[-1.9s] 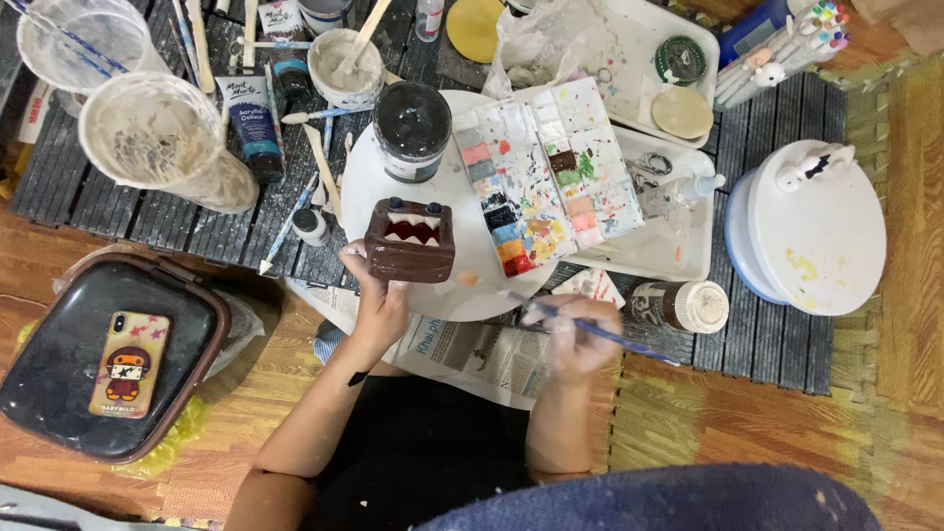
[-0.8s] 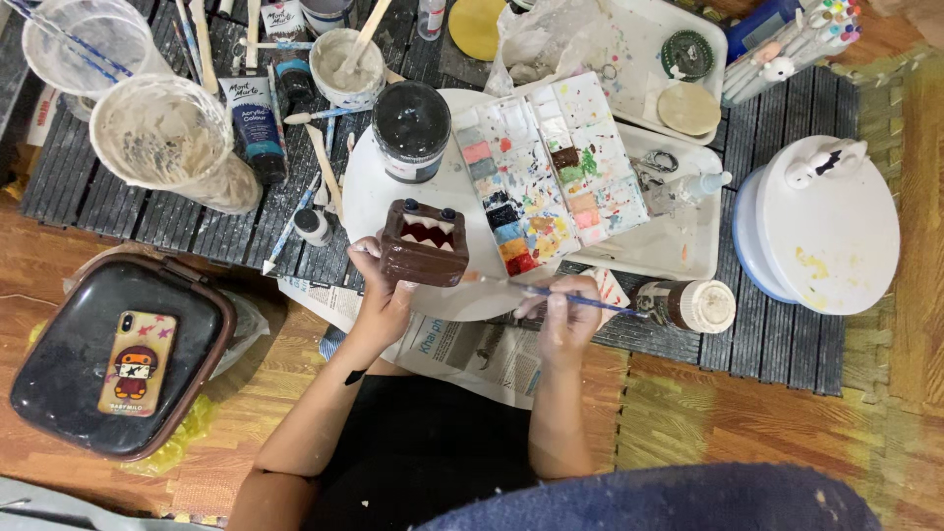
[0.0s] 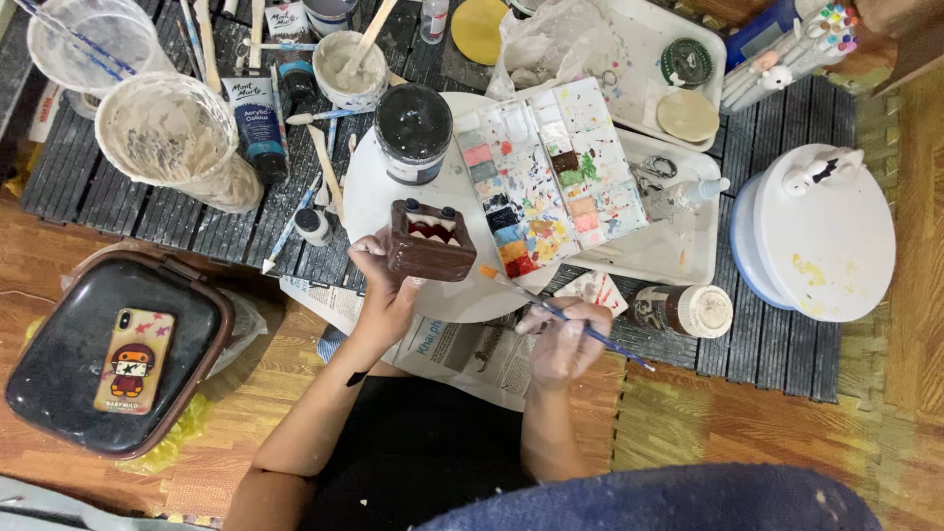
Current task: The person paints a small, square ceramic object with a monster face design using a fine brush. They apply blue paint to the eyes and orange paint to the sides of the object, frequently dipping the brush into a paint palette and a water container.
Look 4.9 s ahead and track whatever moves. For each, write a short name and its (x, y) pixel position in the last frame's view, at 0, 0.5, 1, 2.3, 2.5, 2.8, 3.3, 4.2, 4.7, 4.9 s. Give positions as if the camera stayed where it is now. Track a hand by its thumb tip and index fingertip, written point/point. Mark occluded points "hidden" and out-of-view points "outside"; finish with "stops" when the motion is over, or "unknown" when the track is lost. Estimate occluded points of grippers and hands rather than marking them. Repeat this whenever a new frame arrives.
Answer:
brown ceramic monster-face box: (431, 240) (427, 250) (427, 243) (418, 260) (418, 263) (437, 270) (469, 252) (468, 251) (462, 266) (462, 268)
blue paintbrush with orange bristles: (565, 317) (557, 316) (560, 301) (509, 266) (510, 276) (529, 314) (542, 290) (497, 261) (476, 287) (467, 295)
left hand: (421, 271)/(387, 248) (428, 282)/(373, 257) (433, 274)/(375, 251) (387, 257)/(417, 231) (380, 258)/(412, 233) (431, 271)/(452, 239) (432, 257)/(479, 254) (435, 304)/(410, 222) (460, 323)/(481, 223) (461, 321)/(483, 218)
right hand: (571, 318)/(569, 307) (562, 316)/(559, 306) (567, 311)/(558, 294) (452, 281)/(493, 272) (449, 288)/(493, 281) (454, 318)/(513, 321) (490, 303)/(530, 307) (503, 292)/(499, 277) (486, 312)/(477, 304) (480, 319)/(471, 313)

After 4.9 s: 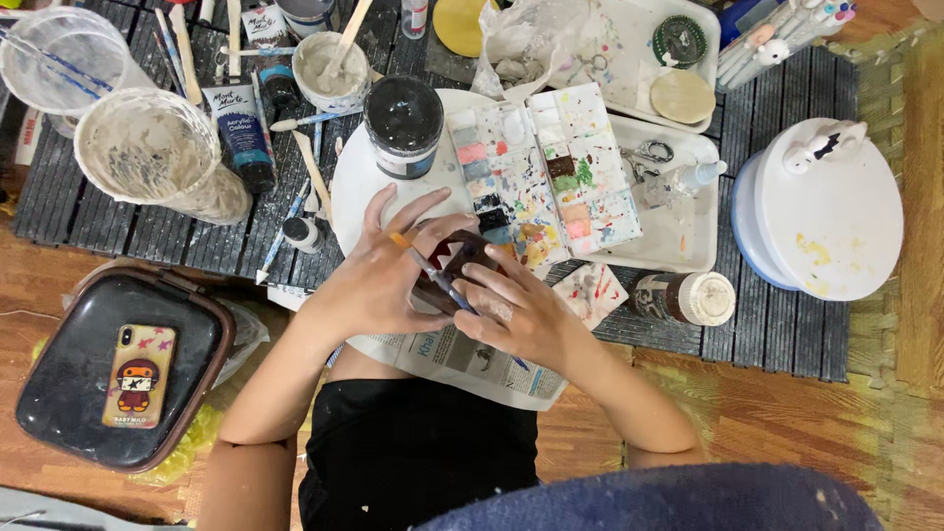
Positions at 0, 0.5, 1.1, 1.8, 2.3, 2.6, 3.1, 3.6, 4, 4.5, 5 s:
brown ceramic monster-face box: (450, 271) (447, 272) (423, 245) stops
blue paintbrush with orange bristles: (457, 298) (504, 303) (660, 206) (669, 184) (544, 252) (537, 262) (536, 269) (532, 261) (529, 300) (541, 290) (524, 295)
white paint-splattered folding palette: (546, 176) (546, 176) (557, 218) stops
left hand: (451, 325)/(466, 220) (446, 326)/(458, 224) (424, 306)/(426, 183) (421, 307)/(420, 182) (418, 307)/(423, 185) (417, 305)/(421, 184) (423, 305)/(426, 188) (418, 301)/(419, 185) (421, 296)/(416, 185) (418, 295)/(414, 184) (421, 301)/(421, 195)
right hand: (471, 321)/(461, 317) (473, 320)/(492, 311) (653, 198)/(649, 193) (657, 171)/(653, 170) (548, 238)/(537, 240) (542, 251)/(525, 254) (530, 255)/(517, 260) (534, 251)/(522, 256) (531, 282)/(530, 277) (528, 277)/(515, 274) (521, 296)/(511, 283)

